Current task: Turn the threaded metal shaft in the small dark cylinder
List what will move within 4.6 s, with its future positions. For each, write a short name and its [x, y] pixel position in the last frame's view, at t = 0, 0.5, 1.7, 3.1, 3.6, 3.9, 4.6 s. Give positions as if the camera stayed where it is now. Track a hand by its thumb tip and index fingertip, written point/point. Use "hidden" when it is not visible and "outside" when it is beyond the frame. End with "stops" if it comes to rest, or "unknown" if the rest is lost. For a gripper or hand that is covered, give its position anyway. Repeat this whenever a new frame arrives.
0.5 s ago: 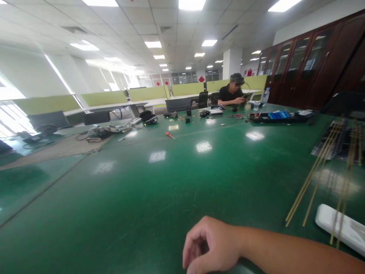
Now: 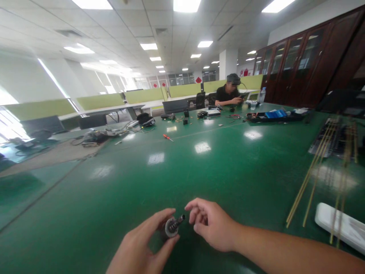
small dark cylinder with threaded metal shaft: [173, 226] [178, 238] [179, 241] [178, 241] [177, 241] stops
right hand: [196, 230]/[185, 214] [193, 247]/[185, 233] [188, 244]/[188, 240] [187, 241]/[188, 240] [187, 240]/[189, 239] stops

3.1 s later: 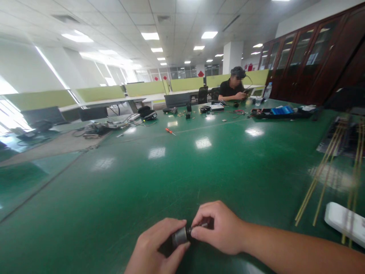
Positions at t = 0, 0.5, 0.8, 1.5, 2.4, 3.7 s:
left hand: [185, 239]/[188, 227] [183, 238]/[187, 226] [183, 239]/[185, 226] [183, 238]/[185, 225] [183, 238]/[185, 225] [180, 236]/[182, 223]
right hand: [192, 235]/[193, 234] [192, 234]/[194, 233] [193, 233]/[194, 231] [194, 232]/[194, 231] [193, 234]/[195, 231] [196, 229]/[197, 227]

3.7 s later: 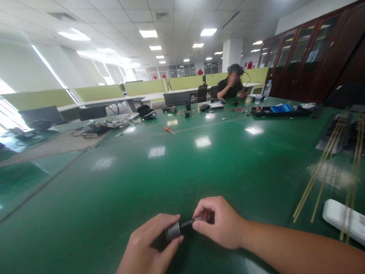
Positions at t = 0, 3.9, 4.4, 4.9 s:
small dark cylinder with threaded metal shaft: [177, 228] hidden hidden [160, 225]
right hand: [195, 227]/[196, 225] [192, 269]/[185, 254] outside/[185, 254] [196, 229]/[189, 208]

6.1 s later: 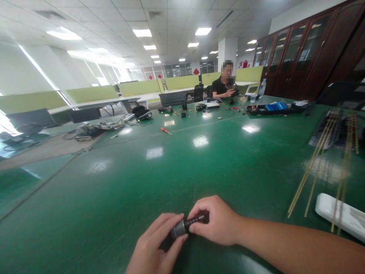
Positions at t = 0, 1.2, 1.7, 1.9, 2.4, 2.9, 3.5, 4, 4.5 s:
small dark cylinder with threaded metal shaft: [182, 227] [180, 228] [179, 228] [177, 228] [176, 228] [174, 226] [173, 225] stops
left hand: [182, 236]/[185, 220] [180, 234]/[184, 219] [180, 233]/[184, 220] [178, 233]/[181, 219] [177, 234]/[181, 220] [176, 233]/[178, 218] [175, 232]/[176, 217] stops
right hand: [191, 230]/[188, 224] [190, 230]/[189, 226] [191, 229]/[189, 225] [191, 228]/[190, 224] [192, 227]/[191, 223] [192, 223]/[192, 222] [193, 222]/[192, 221] stops

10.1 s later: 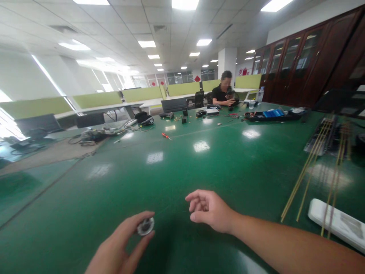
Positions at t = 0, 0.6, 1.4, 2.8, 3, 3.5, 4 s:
right hand: [189, 222]/[186, 203] [191, 236]/[186, 219] [189, 232]/[189, 227] [188, 225]/[188, 225] stops

